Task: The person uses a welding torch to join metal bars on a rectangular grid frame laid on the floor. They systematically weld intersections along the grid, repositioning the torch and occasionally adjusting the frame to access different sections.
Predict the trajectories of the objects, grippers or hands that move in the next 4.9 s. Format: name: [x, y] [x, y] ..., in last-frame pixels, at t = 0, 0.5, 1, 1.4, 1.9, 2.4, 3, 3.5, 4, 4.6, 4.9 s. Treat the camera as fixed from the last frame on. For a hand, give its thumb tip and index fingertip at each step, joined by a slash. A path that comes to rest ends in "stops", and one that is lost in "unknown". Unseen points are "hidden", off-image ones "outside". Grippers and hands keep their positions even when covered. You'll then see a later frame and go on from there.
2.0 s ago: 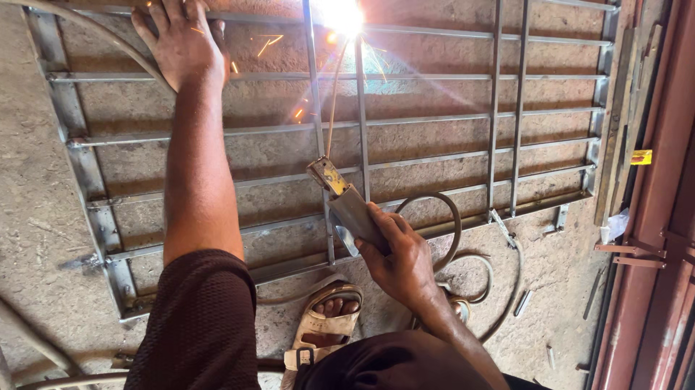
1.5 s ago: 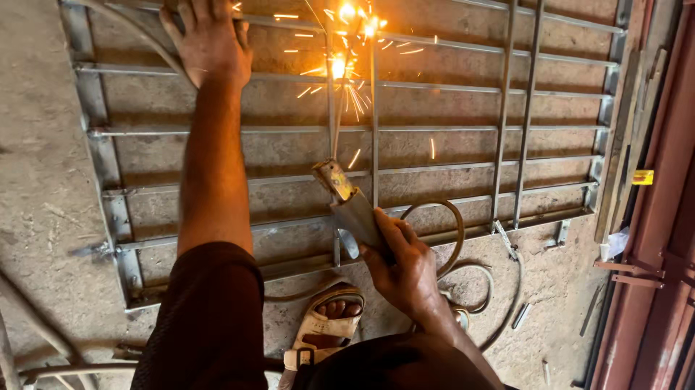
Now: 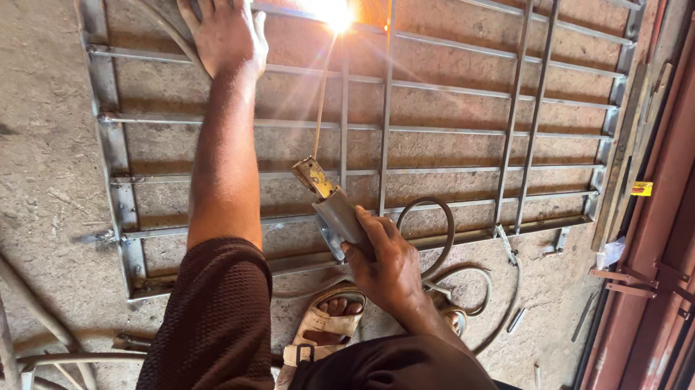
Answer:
welding electrode holder with rod: [336, 210] [337, 211] [349, 206] [463, 209] [445, 232] [432, 236] [434, 236] [434, 236] [423, 234] [423, 236] [540, 199]
left hand: [260, 11]/outside [263, 14]/outside [259, 13]/outside [268, 48]/[249, 10] [281, 79]/[265, 64] stops
right hand: [348, 248]/[361, 206] [350, 249]/[361, 207] [362, 246]/[376, 208] [469, 226]/[462, 197] [457, 240]/[438, 230] [445, 240]/[428, 226] [450, 239]/[429, 230] [449, 240]/[428, 230] [437, 241]/[425, 224] [436, 244]/[424, 228] [539, 229]/[531, 195]

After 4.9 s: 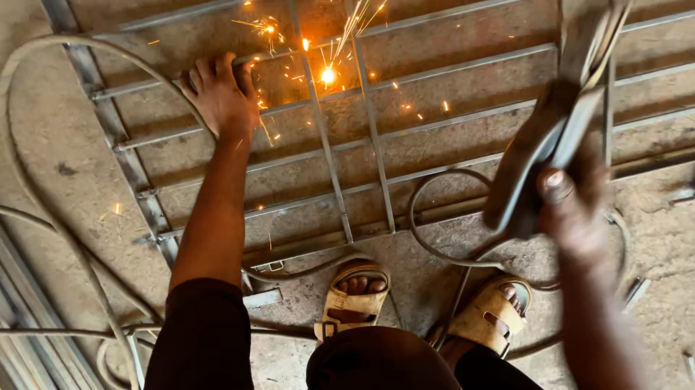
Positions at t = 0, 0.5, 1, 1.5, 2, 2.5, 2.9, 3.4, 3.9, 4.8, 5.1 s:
welding electrode holder with rod: [554, 130] [561, 183] [493, 179] [472, 186] [464, 189] [465, 188] [468, 188] [507, 178] [409, 267] [370, 267] [371, 263]
left hand: [245, 63]/[230, 54] [256, 83]/[215, 48] [260, 113]/[215, 50] [256, 118]/[209, 48] [255, 119]/[207, 50] [257, 112]/[207, 50] [251, 118]/[207, 49] [259, 113]/[212, 48] [258, 119]/[248, 106] [254, 110]/[237, 95] [256, 119]/[248, 109]
right hand: [546, 176]/[548, 126] [548, 204]/[560, 187] [483, 192]/[485, 175] [468, 200]/[467, 183] [461, 203]/[462, 180] [462, 204]/[464, 181] [465, 203]/[463, 180] [493, 203]/[503, 174] [451, 323]/[428, 247] [412, 318]/[378, 260] [403, 307]/[380, 250]

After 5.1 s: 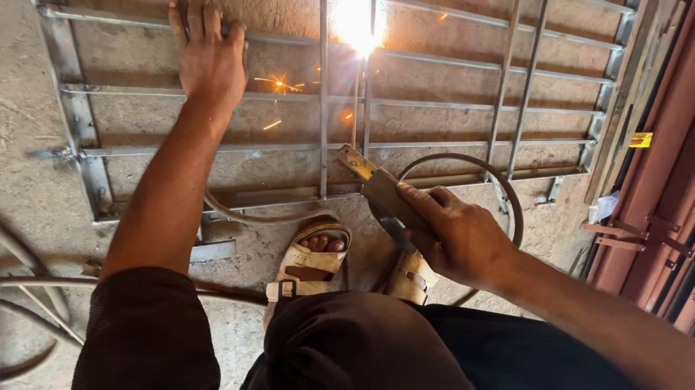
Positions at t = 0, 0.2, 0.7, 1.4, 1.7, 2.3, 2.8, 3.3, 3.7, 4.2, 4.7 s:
welding electrode holder with rod: [388, 195] [386, 192] [386, 192] [383, 190] [383, 190] [343, 194] [341, 190] [338, 189] [337, 188] [339, 189] [473, 203]
left hand: [243, 47]/[237, 33] [239, 44]/[232, 34] [238, 47]/[232, 32] [237, 43]/[232, 32] [238, 48]/[233, 34] [241, 47]/[226, 19] [238, 36]/[229, 26] [239, 39]/[224, 18] [237, 35]/[225, 14] [233, 42]/[224, 30] [242, 66]/[226, 41]
right hand: [411, 235]/[402, 182] [416, 235]/[402, 181] [411, 234]/[401, 181] [408, 232]/[399, 180] [408, 230]/[397, 178] [374, 240]/[361, 181] [372, 233]/[357, 179] [368, 233]/[354, 178] [369, 233]/[355, 176] [373, 229]/[359, 175] [473, 224]/[467, 201]

